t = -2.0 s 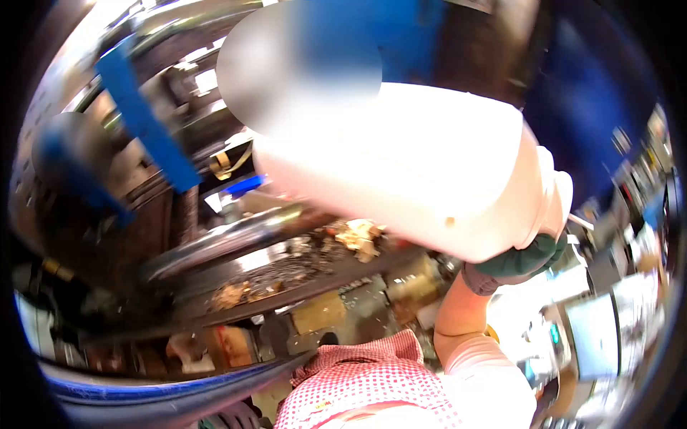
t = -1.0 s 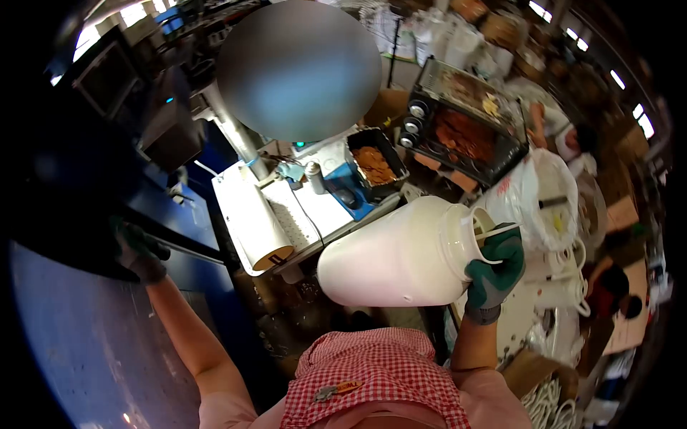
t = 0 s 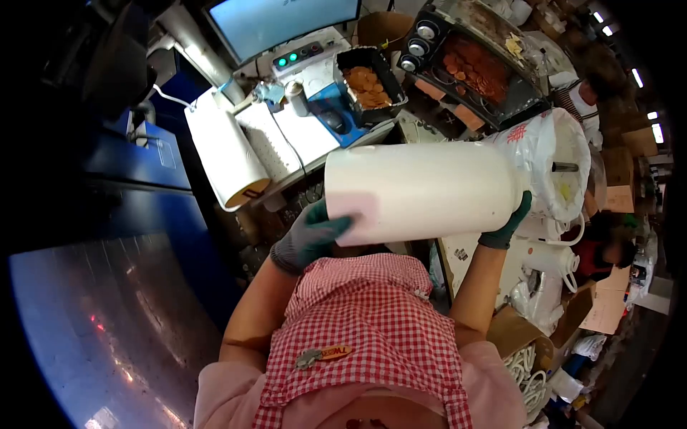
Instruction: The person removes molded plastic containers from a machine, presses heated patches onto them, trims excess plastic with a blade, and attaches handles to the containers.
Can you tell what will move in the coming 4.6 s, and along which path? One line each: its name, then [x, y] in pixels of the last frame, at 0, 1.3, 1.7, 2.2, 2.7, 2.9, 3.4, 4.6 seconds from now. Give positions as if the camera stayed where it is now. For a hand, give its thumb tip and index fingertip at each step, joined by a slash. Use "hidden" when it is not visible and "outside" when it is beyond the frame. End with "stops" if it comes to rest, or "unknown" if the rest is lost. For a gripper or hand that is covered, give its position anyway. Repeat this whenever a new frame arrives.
white plastic container: [421, 191] [411, 164] [400, 156] [363, 157] [344, 140] [348, 139] [371, 140] [378, 177]
round orange patch: hidden [455, 57] [468, 72] [415, 128] [372, 156] [369, 161] [388, 174] [370, 200]
left hand: [343, 214]/[353, 206] [394, 185]/[386, 179] [376, 163]/[377, 166] [342, 169]/[350, 166] [350, 197]/[345, 178] [359, 197]/[354, 185] [382, 211]/[383, 188] [364, 221]/[364, 206]
right hand: [523, 190]/[508, 169] [458, 60]/[459, 60] [472, 77]/[471, 77] [426, 131]/[414, 122] [381, 156]/[381, 141] [378, 166]/[379, 146] [399, 179]/[401, 162] [387, 203]/[380, 193]

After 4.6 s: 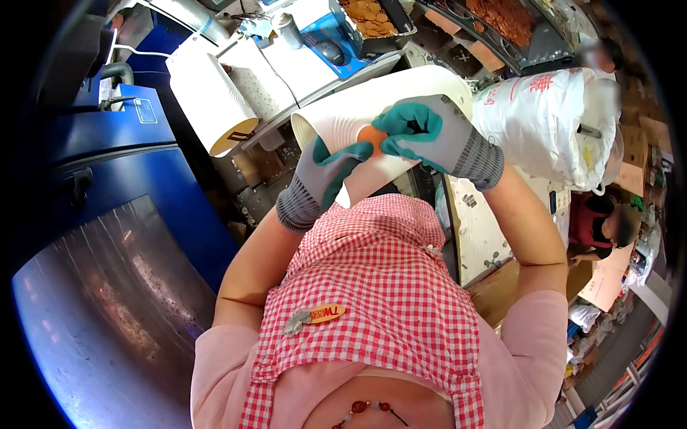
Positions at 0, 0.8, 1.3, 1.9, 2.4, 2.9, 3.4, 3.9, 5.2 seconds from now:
white plastic container: [381, 113] [369, 142] [364, 165] [429, 183] [475, 128] [482, 123] [443, 124] [458, 134] [495, 131]
round orange patch: [371, 140] [362, 160] [363, 185] [367, 201] [441, 163] [444, 159] [380, 168] [399, 179] [406, 175]
yellow-handled knife: hidden hidden hidden hidden hidden hidden [440, 182] [452, 194] [585, 147]
left hand: [364, 166]/[364, 148] [351, 173]/[355, 166] [351, 195]/[361, 181] [368, 192]/[373, 173] [445, 156]/[433, 134] [439, 154]/[429, 138] [384, 170]/[373, 142] [403, 183]/[400, 165] [409, 176]/[406, 150]
right hand: [393, 145]/[383, 132] [373, 175]/[373, 156] [372, 202]/[377, 184] [404, 208]/[405, 186] [573, 149]/[584, 143] [613, 154]/[616, 141] [446, 205]/[449, 169] [462, 217]/[462, 185] [620, 125]/[604, 87]

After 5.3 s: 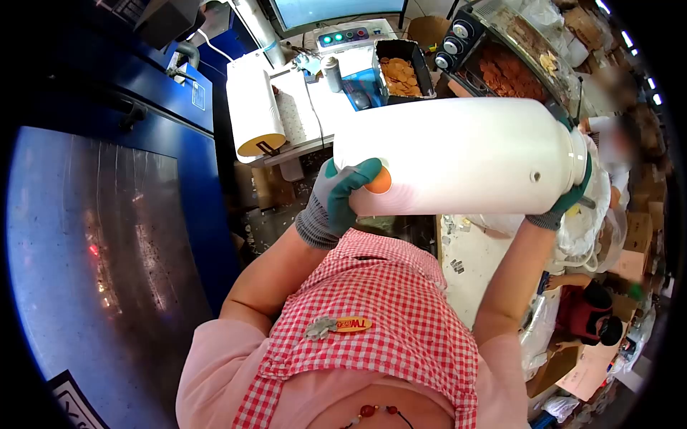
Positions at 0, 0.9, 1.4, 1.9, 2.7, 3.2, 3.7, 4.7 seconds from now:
white plastic container: [456, 157] [405, 151] [363, 135] [305, 105] [252, 106] [255, 106] [255, 107] [250, 111]
white plastic container: [255, 105] [255, 105] [255, 105] [225, 121] [265, 221] [273, 216] [278, 216] [326, 192]
round orange patch: [378, 179] [398, 217] hidden hidden hidden hidden hidden hidden
left hand: [373, 170]/[380, 158] [332, 177]/[361, 167] [278, 199]/[268, 184] [231, 169]/[226, 162] [261, 262]/[254, 253] [264, 260]/[257, 250] [265, 258]/[261, 250] [269, 135]/[294, 125]
right hand: [587, 157]/[566, 121] [498, 130]/[497, 124] [398, 182]/[400, 172] [329, 145]/[331, 143] [291, 132]/[287, 109] [291, 132]/[287, 110] [291, 133]/[286, 108] [337, 150]/[333, 130]

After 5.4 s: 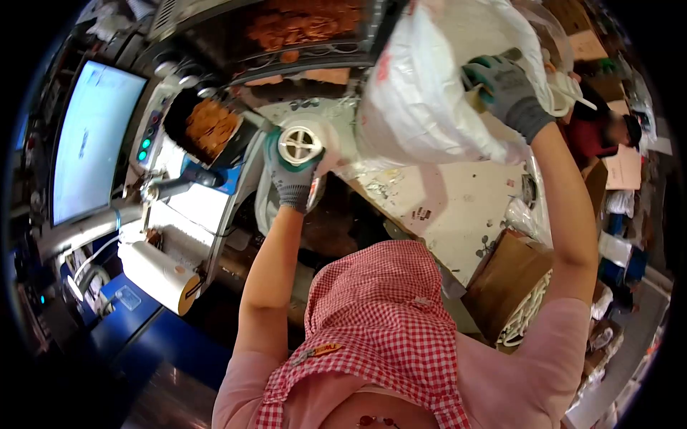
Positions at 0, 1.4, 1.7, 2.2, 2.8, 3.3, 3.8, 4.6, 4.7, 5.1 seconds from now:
white plastic container: [311, 148] [327, 127] [315, 132] [312, 131] [315, 149] [389, 280] [426, 357] [481, 372] [485, 374] [494, 371]
yellow-handled knife: [476, 99] [496, 102] stops
dark metal pipe: [505, 59] [574, 37] [363, 81] [414, 70] [482, 95] [482, 83] stops
left hand: [321, 152]/[287, 130] [341, 131]/[307, 105] [335, 130]/[304, 108] [337, 130]/[303, 108] [294, 213]/[211, 173] [357, 228]/[334, 191] [417, 310]/[412, 296] [477, 339]/[483, 328] [483, 342]/[489, 332] [494, 339]/[499, 330]

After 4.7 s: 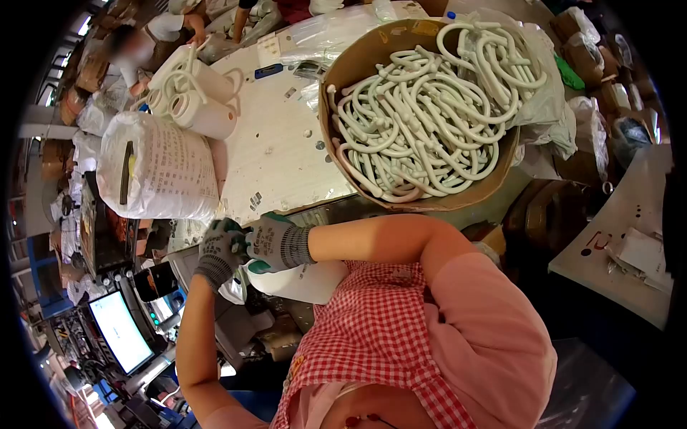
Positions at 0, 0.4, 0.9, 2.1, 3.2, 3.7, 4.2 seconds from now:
white plastic container: [295, 279] [305, 267] [367, 224] [196, 363] [158, 350] [175, 361] [174, 364]
white U-shaped plastic handle: hidden hidden [362, 186] [176, 352] hidden [134, 335] [136, 359]
left hand: [242, 254]/[243, 240] [269, 234]/[262, 223] [352, 165]/[355, 153] outside [118, 340]/[121, 334] [149, 349]/[154, 342] [158, 373]/[161, 367]
right hand: [256, 269]/[265, 252] [277, 252]/[281, 237] [366, 242]/[379, 189] [183, 350]/[157, 332] [163, 355]/[124, 322] [168, 366]/[144, 337] [169, 365]/[148, 345]

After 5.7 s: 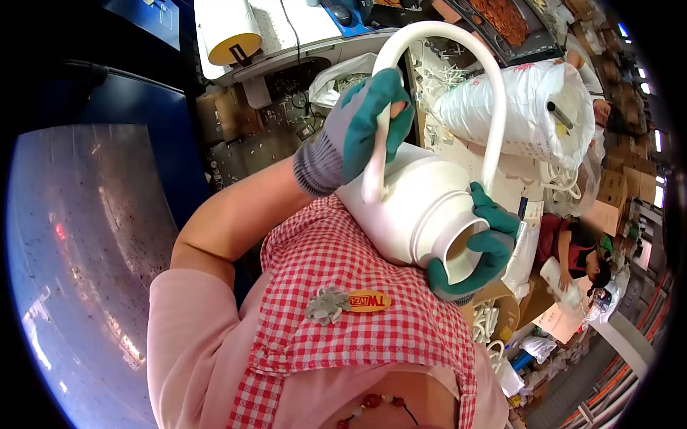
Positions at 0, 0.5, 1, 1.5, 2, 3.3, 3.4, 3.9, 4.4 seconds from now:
white plastic container: [413, 209] [409, 219] [435, 215] [441, 215] [433, 226] [472, 235] [473, 235] [489, 243] [477, 227]
white U-shaped plastic handle: [445, 30] [459, 46] [458, 56] [490, 63] [480, 96] [542, 178] [545, 179] [538, 148] [536, 144]
left hand: [394, 77]/[398, 112] [425, 63]/[420, 83] [401, 89]/[405, 125] [439, 127]/[424, 137] [393, 109]/[400, 145] [471, 133]/[460, 170] [479, 139]/[469, 169] [463, 264]/[492, 243] [445, 254]/[467, 229]
right hand: [430, 247]/[477, 239] [422, 266]/[462, 252] [451, 257]/[488, 249] [457, 251]/[496, 239] [455, 277]/[481, 251] [492, 262]/[495, 243] [492, 259]/[495, 243] [496, 209]/[497, 204] [493, 227]/[493, 208]

